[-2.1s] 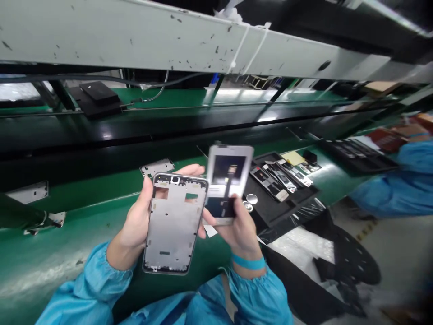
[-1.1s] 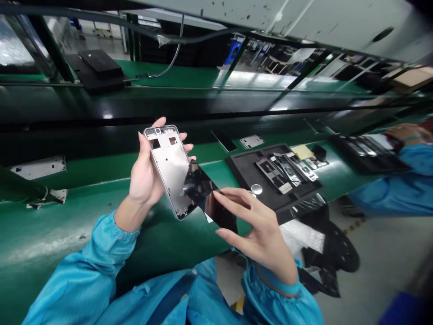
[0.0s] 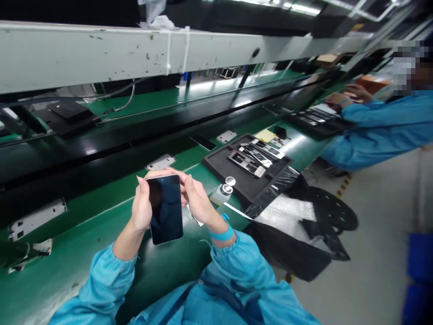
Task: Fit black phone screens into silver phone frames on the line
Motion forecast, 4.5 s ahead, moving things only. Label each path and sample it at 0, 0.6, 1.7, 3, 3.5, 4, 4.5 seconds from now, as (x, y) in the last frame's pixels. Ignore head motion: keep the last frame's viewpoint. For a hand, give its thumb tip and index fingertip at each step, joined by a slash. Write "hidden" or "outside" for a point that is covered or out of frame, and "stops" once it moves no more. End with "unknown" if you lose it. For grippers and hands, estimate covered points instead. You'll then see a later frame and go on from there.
silver phone frame: (166, 209) (145, 195) (135, 170) (174, 160) stops
black phone screen: (166, 209) (145, 195) (136, 169) (174, 160) stops
silver phone frame: (227, 136) (227, 136) (227, 136) (241, 125) (184, 163) (196, 214) (178, 199)
black phone screen: hidden hidden (267, 159) (256, 155) (239, 165) (206, 184) (169, 175)
left hand: (141, 172)/(168, 174) (113, 161)/(138, 162) (110, 152)/(134, 147) (249, 125)/(245, 120) (175, 137)/(190, 143) (180, 192)/(202, 176) (180, 213)/(180, 174)
right hand: (182, 180)/(163, 177) (174, 205)/(172, 225) (181, 191)/(177, 200) (253, 172)/(256, 168) unknown

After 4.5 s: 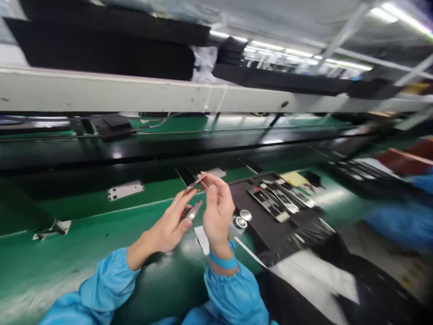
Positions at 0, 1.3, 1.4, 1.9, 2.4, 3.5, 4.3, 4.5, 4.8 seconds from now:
silver phone frame: (191, 213) (164, 221) (170, 223) (159, 229) (160, 204) (168, 207) (191, 241) (172, 226) (167, 220)
black phone screen: (196, 183) (186, 190) (190, 192) (235, 209) (189, 217) (169, 206) (191, 241) (172, 226) (167, 220)
left hand: (192, 224)/(199, 189) (144, 178)/(185, 181) (148, 181)/(188, 183) (139, 181)/(179, 183) (130, 172)/(153, 162) (156, 181)/(169, 176) (182, 201)/(198, 206) (150, 182)/(176, 186) (138, 179)/(162, 175)

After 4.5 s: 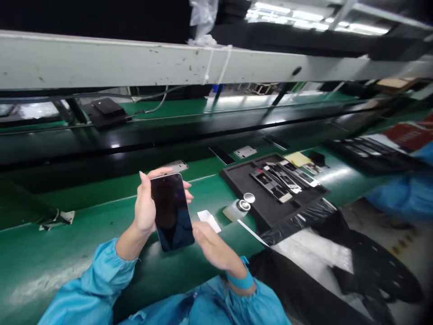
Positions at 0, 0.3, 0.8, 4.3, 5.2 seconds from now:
silver phone frame: (172, 212) (167, 206) (160, 194) (246, 143) (246, 143)
black phone screen: (172, 212) (167, 206) (160, 194) (246, 143) (246, 143)
silver phone frame: (245, 152) (245, 152) (245, 152) hidden (229, 193)
black phone screen: (272, 185) (272, 185) (272, 185) (276, 174) (243, 165)
left hand: (144, 167)/(174, 171) (131, 165)/(158, 161) (130, 159)/(148, 157) unknown
right hand: (193, 224)/(180, 240) (185, 230)/(193, 253) (168, 232)/(170, 248) (273, 190)/(285, 175) (263, 175)/(252, 160)

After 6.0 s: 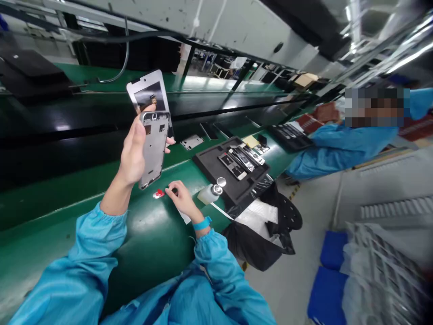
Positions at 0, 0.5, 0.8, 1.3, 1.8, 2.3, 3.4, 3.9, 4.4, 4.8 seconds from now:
silver phone frame: (154, 149) (167, 176) (181, 193) (182, 172) (175, 167) (180, 170) (185, 177) (183, 178) (183, 169) (187, 200)
black phone screen: (150, 101) (193, 143) (232, 168) (216, 185) (202, 188) (200, 184) (193, 176) (185, 173) (181, 167) (187, 200)
left hand: (140, 117)/(160, 103) (153, 125)/(195, 132) (150, 137)/(209, 133) (161, 134)/(184, 115) (155, 131)/(172, 110) (176, 155)/(177, 125) (188, 170)/(182, 136) (191, 179)/(190, 141) (169, 137)/(178, 117) (194, 150)/(216, 164)
right hand: (166, 184)/(171, 191) (217, 170)/(183, 168) (236, 184)/(203, 176) (215, 225)/(222, 177) (201, 223)/(205, 181) (198, 222)/(200, 174) (194, 213)/(199, 162) (177, 212)/(183, 162) (175, 187)/(180, 160) (228, 163)/(193, 185)

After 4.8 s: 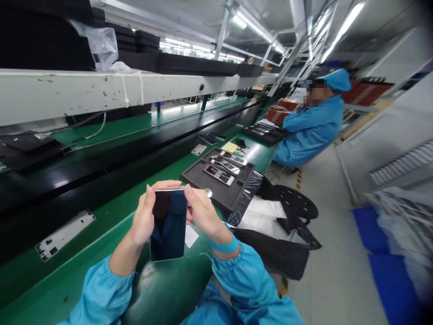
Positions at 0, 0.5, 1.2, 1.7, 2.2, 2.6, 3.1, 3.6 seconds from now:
silver phone frame: (168, 224) (172, 213) (142, 198) (142, 194) (169, 188) (215, 150) (174, 159) (177, 158)
black phone screen: (168, 224) (172, 213) (142, 198) (142, 194) (169, 188) (215, 150) (174, 159) (177, 158)
silver phone frame: (198, 150) (198, 150) (198, 150) (198, 150) (198, 150) (198, 150) (217, 134) (204, 133)
left hand: (151, 182)/(181, 186) (144, 171)/(163, 175) (112, 166)/(129, 163) (103, 168)/(123, 161) (119, 164)/(144, 160) (189, 131)/(205, 138) (151, 154)/(155, 154) (164, 154)/(159, 153)
right hand: (185, 183)/(172, 208) (184, 194)/(170, 209) (164, 213)/(172, 233) (161, 216)/(162, 234) (187, 189)/(180, 208) (206, 135)/(207, 156) (205, 139)/(208, 139) (200, 141)/(202, 138)

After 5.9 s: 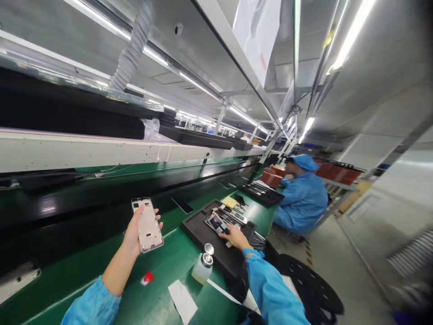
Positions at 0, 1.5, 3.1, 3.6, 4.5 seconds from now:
silver phone frame: (147, 224) (180, 248) (169, 257) (156, 231) (158, 237)
black phone screen: hidden (188, 216) (224, 252) (193, 260) (181, 251)
left hand: (146, 207)/(156, 208) (185, 277)/(184, 223) (147, 218)/(197, 233) (141, 207)/(149, 193) (152, 237)/(150, 197)

